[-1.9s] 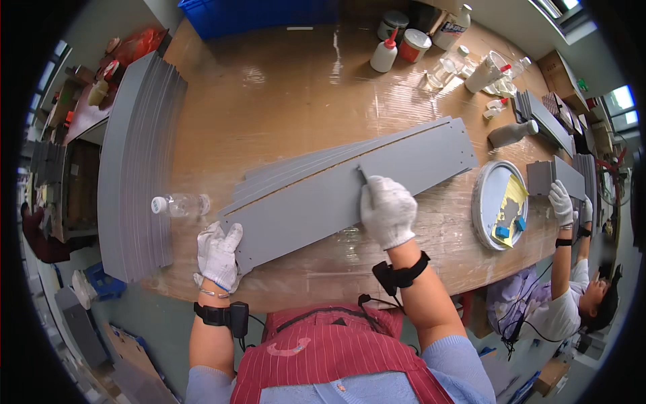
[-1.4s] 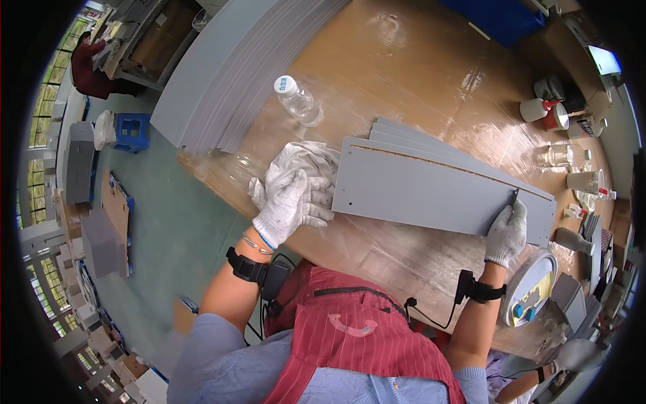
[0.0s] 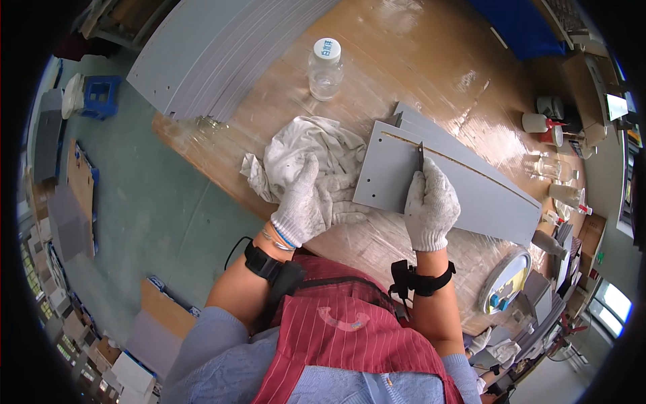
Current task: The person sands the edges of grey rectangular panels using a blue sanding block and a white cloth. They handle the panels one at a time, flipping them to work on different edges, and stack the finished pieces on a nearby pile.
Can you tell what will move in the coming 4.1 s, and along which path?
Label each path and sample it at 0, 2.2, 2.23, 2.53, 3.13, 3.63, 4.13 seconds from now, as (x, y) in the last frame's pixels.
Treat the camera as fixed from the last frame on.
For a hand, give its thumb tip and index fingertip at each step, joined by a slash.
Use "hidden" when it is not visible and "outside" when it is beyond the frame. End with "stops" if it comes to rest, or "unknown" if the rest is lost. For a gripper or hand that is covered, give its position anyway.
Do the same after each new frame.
grey grooved panel: (452, 189) (447, 104) (446, 103) (419, 80) (449, 106) (454, 199) (466, 198)
grey panel with holes: hidden (469, 201) (467, 201) (456, 229) (482, 308) (472, 289) (473, 245)
thin metal scraper blade: (421, 157) (424, 261) stops
left hand: (310, 152)/(354, 163) (239, 179)/(254, 163) (237, 178)/(252, 163) (220, 181)/(241, 167) (238, 172)/(259, 146) (341, 183)/(349, 141) (395, 157)/(400, 117)
right hand: (405, 181)/(410, 166) (476, 218)/(473, 221) (475, 220)/(473, 222) (464, 247)/(467, 239) (473, 321)/(481, 312) (465, 304)/(471, 292) (471, 264)/(475, 250)

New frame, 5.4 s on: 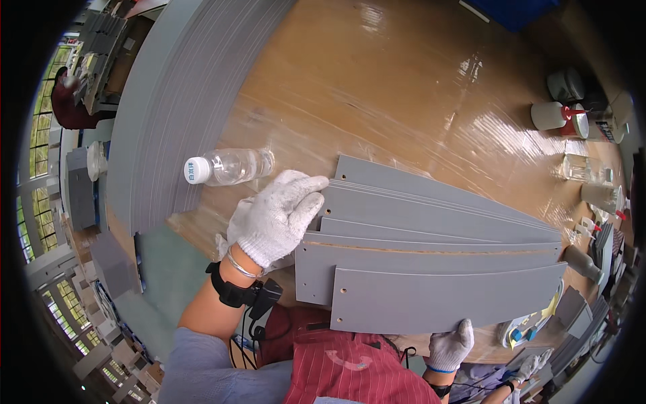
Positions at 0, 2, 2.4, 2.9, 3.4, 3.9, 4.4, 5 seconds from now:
grey panel with holes: (459, 298) (400, 321) (382, 380) outside outside outside outside outside
left hand: (320, 202)/(324, 186) (372, 226)/(391, 201) (461, 354)/(468, 350) (438, 370)/(441, 361) (450, 338)/(442, 335) (462, 364)/(457, 361) (463, 392)/(459, 390) (448, 394)/(444, 393)
right hand: (467, 324)/(465, 311) (403, 377)/(412, 367) outside outside outside outside outside outside

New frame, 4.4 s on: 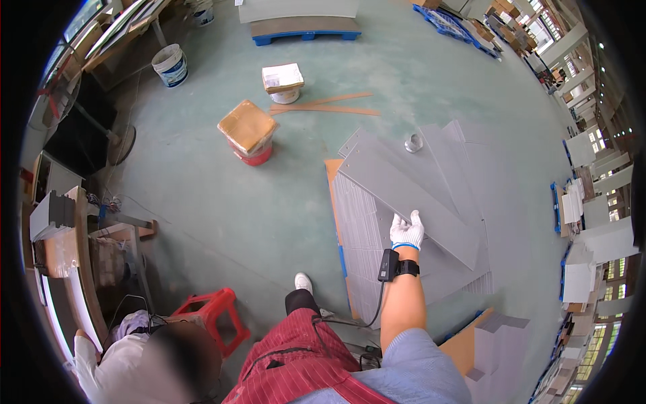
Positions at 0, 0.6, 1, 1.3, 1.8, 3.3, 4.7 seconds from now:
left hand: (172, 337)/(179, 342) (189, 365)/(196, 369) outside outside outside unknown
right hand: (417, 211)/(412, 209) (407, 205)/(393, 213) (231, 357)/(239, 357) outside outside outside unknown

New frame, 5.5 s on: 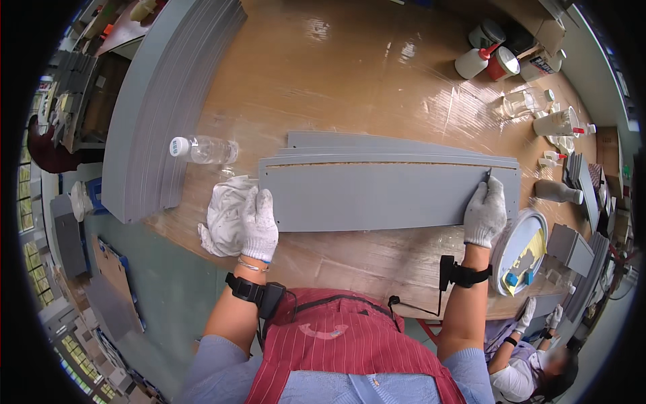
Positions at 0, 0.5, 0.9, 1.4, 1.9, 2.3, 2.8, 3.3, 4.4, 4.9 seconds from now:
grey grooved panel: (389, 194) (376, 189) (398, 192) (412, 188) (412, 188) (420, 188) (408, 201) (385, 205) (378, 206) (396, 206)
thin metal scraper blade: (489, 177) (374, 155) (286, 188) (529, 240) (488, 243) (485, 234) (531, 191) (454, 175) (318, 179) (432, 200)
left hand: (265, 194)/(265, 188) (231, 207)/(272, 197) (225, 198)/(255, 188) (357, 201)/(353, 153) (354, 248)/(389, 215) (355, 179)/(356, 162) (289, 179)/(277, 150) (247, 220)/(260, 211) (234, 213)/(278, 210) (262, 218)/(263, 201)
right hand: (483, 184)/(487, 179) (393, 160)/(395, 152) (314, 201)/(312, 187) (520, 238)/(519, 236) (466, 237)/(461, 236) (460, 232)/(466, 227) (517, 190)/(518, 192) (453, 184)/(457, 177) (331, 196)/(332, 185) (429, 210)/(435, 201)

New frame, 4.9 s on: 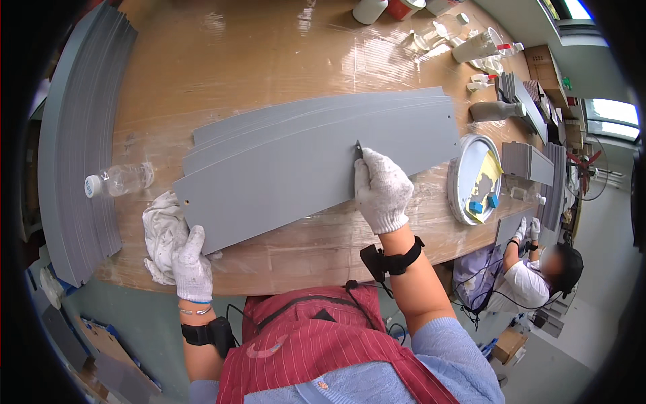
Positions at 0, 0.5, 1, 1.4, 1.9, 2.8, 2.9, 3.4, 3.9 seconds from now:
grey grooved panel: (323, 170) (351, 138) stops
thin metal scraper blade: (358, 150) (421, 185) (411, 196) stops
blue sanding block: (475, 207) (475, 207) (475, 207) (475, 209) (484, 209) (478, 208) (483, 210) (516, 204) (455, 146)
left hand: (194, 228)/(192, 212) (244, 198)/(210, 169) (442, 158)/(445, 126) (459, 205)/(466, 195) (457, 195)/(466, 189) (459, 195)/(464, 189) (459, 194)/(463, 188) (462, 184)/(464, 155) (182, 234)/(156, 228)
right hand: (360, 163)/(363, 152) (424, 192)/(426, 187) (473, 221)/(480, 215) (467, 210)/(483, 207) (481, 211)/(493, 205) (479, 212)/(488, 202) (484, 213)/(492, 204) (521, 214)/(516, 190) (474, 160)/(459, 122)

